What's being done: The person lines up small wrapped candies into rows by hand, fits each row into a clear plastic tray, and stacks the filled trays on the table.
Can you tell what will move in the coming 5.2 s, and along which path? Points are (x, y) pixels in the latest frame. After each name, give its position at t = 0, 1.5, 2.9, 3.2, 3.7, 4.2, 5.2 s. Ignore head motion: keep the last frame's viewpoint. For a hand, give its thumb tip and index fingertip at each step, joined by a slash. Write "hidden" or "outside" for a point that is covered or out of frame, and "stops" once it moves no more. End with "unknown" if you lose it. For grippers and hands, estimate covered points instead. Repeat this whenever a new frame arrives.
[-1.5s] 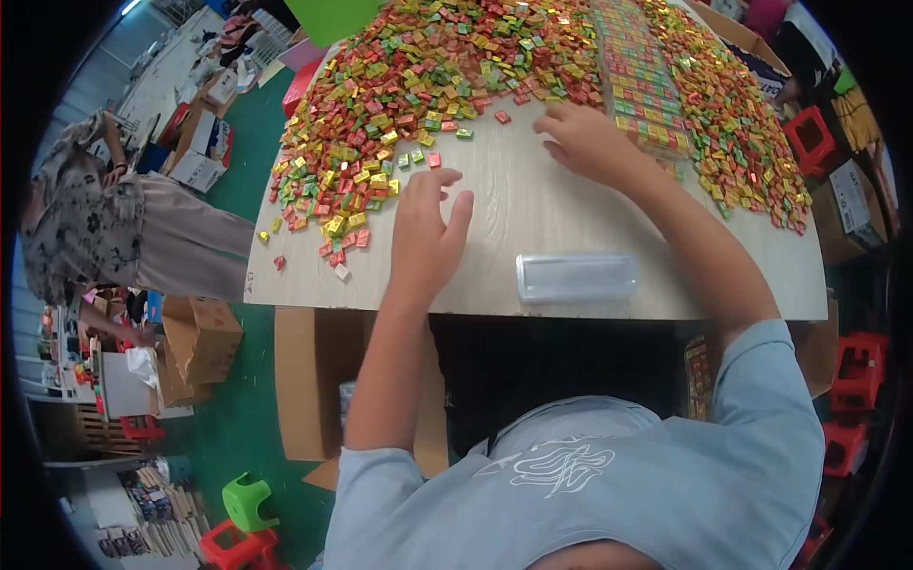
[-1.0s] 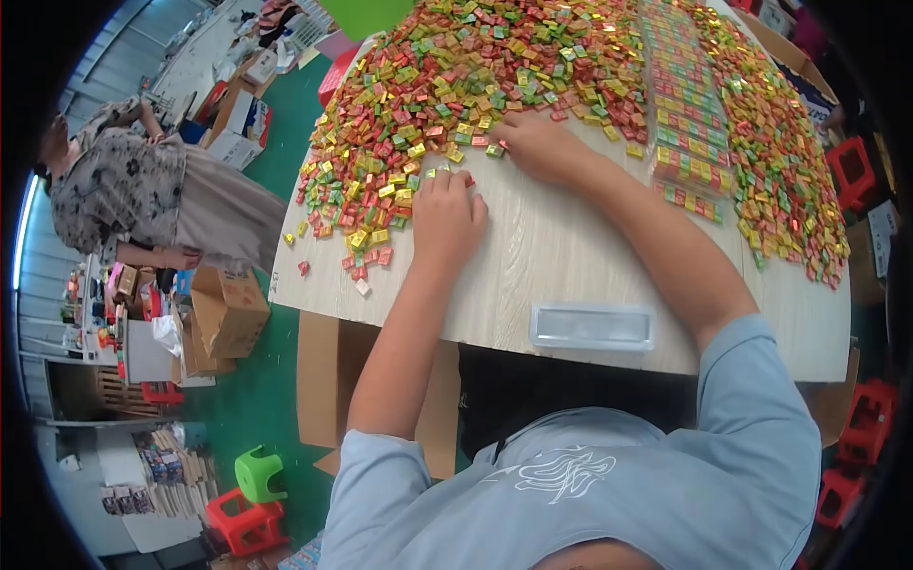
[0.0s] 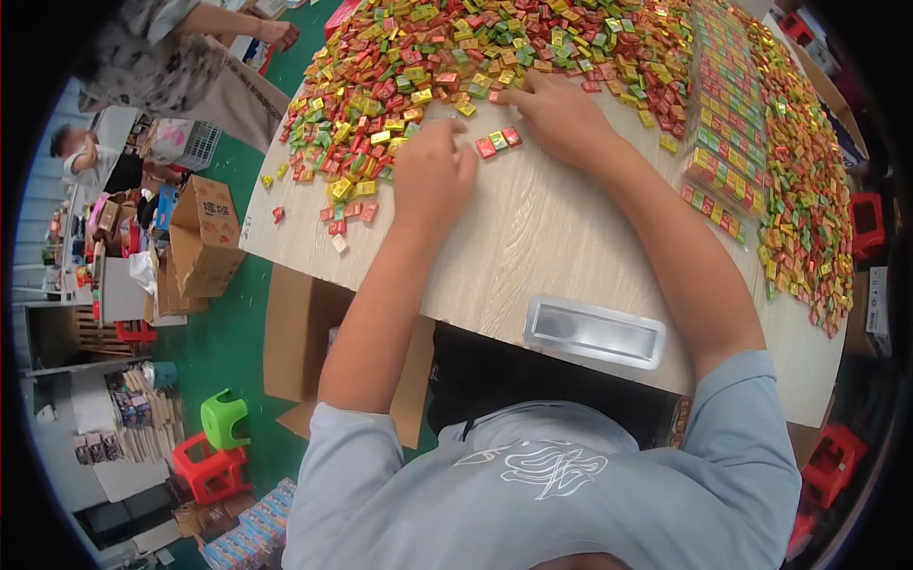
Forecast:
left hand: (464, 150)/(459, 137) (465, 153)/(465, 155) (478, 166)/(477, 128) (480, 164)/(479, 129) (482, 160)/(481, 140) (487, 162)/(479, 143) (492, 160)/(487, 146)
right hand: (519, 108)/(507, 96) (547, 109)/(544, 108) (549, 104)/(552, 96) (539, 131)/(531, 110) (526, 147)/(520, 126) (520, 149)/(515, 134) (508, 161)/(516, 144)

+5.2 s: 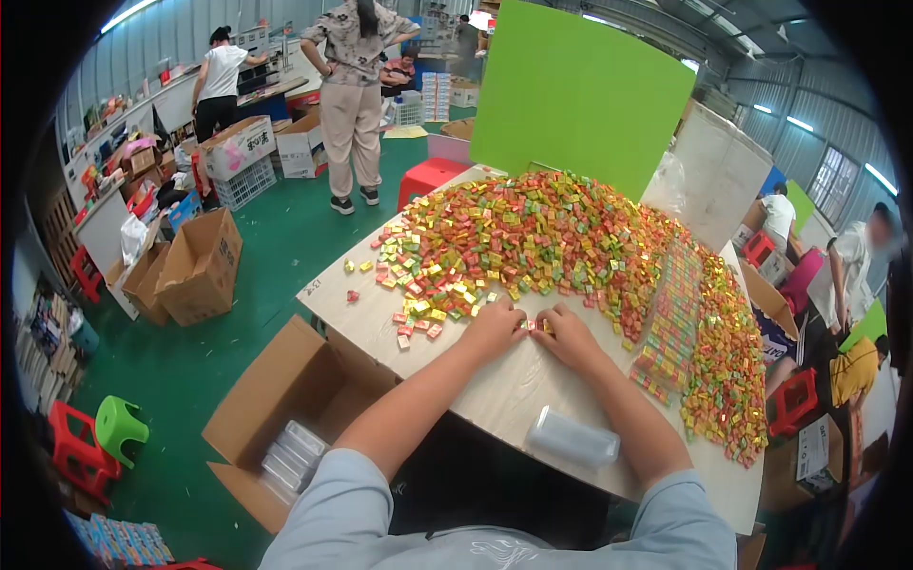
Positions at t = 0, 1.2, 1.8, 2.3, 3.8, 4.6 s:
row of wrapped candies: (531, 325) (540, 342) stops
left hand: (524, 331)/(522, 322) (534, 347)/(535, 336) stops
right hand: (533, 334)/(540, 326) (544, 351)/(544, 339) stops

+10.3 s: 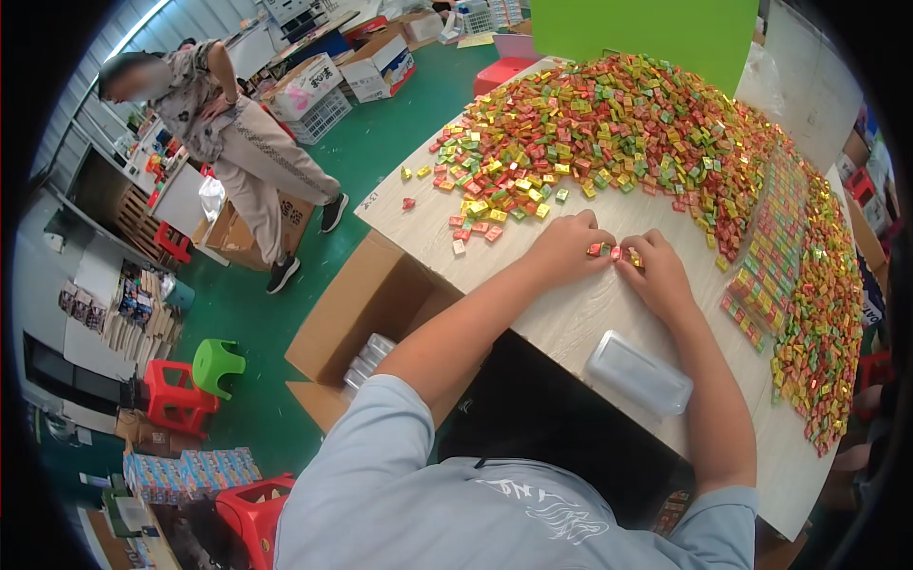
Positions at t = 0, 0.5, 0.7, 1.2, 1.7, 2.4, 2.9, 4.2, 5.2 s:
left hand: (610, 261)/(612, 248) (609, 261)/(612, 247) (608, 260)/(611, 247) (611, 261)/(605, 249) (614, 262)/(605, 248) (610, 268)/(613, 253) (601, 261)/(609, 246) (602, 293)/(605, 248) (594, 289)/(600, 264)

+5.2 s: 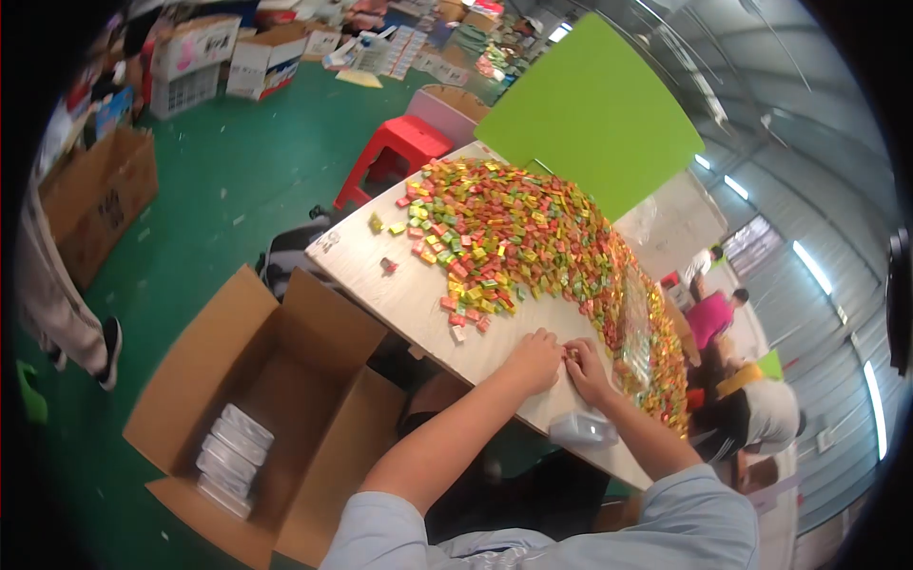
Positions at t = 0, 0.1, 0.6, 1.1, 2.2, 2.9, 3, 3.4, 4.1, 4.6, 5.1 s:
row of wrapped candies: (565, 351) (563, 352) (563, 352) (558, 353) (563, 354) (556, 353) (560, 354) (562, 353) (594, 358) (602, 424) (597, 428)
left hand: (551, 374)/(553, 355) (551, 376)/(552, 352) (547, 372)/(559, 352) (552, 358)/(555, 350) (556, 356)/(560, 345) (544, 353)/(546, 351) (544, 355)/(543, 352) (551, 356)/(547, 348) (592, 366)/(590, 350) (596, 431)/(600, 415) (580, 437)/(589, 416)
right hand: (567, 362)/(566, 348) (568, 361)/(567, 348) (565, 363)/(568, 355) (565, 361)/(561, 355) (569, 365)/(566, 352) (570, 360)/(567, 353) (570, 362)/(569, 351) (567, 362)/(565, 352) (597, 369)/(597, 354) (606, 434)/(608, 417) (604, 440)/(612, 421)

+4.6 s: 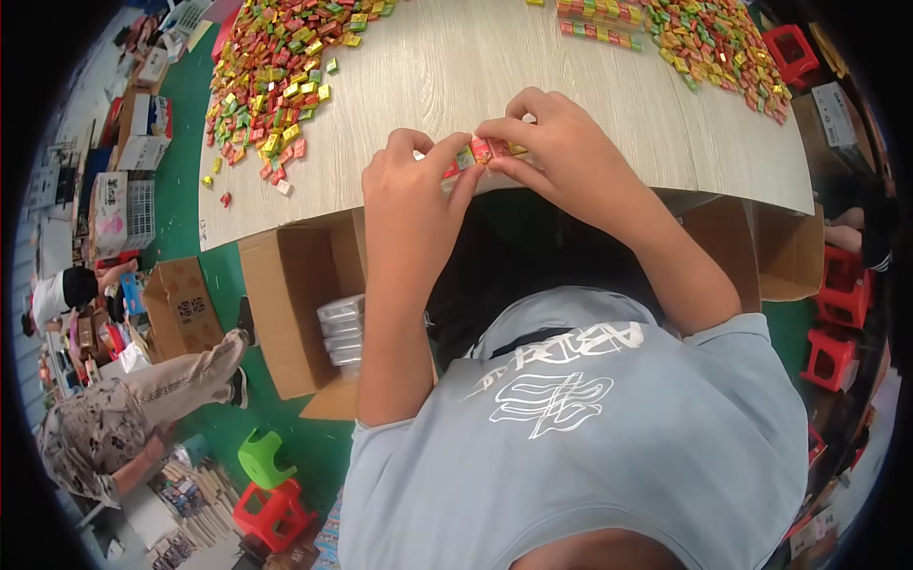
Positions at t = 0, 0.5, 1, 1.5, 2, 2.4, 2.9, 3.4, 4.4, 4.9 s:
row of wrapped candies: (481, 151) (485, 157) (497, 119) (497, 118) (499, 119) (492, 119) (491, 114) (557, 67) (599, 27) (601, 25)
clear plastic tray: (485, 161) (487, 159) (498, 122) (498, 122) (497, 125) (490, 125) (490, 120) (553, 73) (598, 30) (599, 29)
stack of empty clear plastic trays: (485, 168) (485, 168) (485, 168) (497, 129) (497, 134) (488, 136) (486, 136) (500, 129) stops
left hand: (475, 169)/(464, 141) (471, 183)/(447, 154) (471, 146)/(458, 120) (476, 141)/(439, 91) (475, 141)/(436, 94) (471, 146)/(426, 96) (471, 147)/(444, 105) (469, 148)/(438, 103) (474, 146)/(426, 98) (473, 148)/(427, 101)
right hand: (499, 162)/(488, 132) (517, 166)/(512, 129) (541, 140)/(536, 116) (531, 139)/(515, 90) (523, 136)/(511, 93) (521, 133)/(516, 107) (529, 133)/(532, 109) (593, 85)/(596, 69) (625, 50)/(620, 40) (632, 48)/(627, 37)

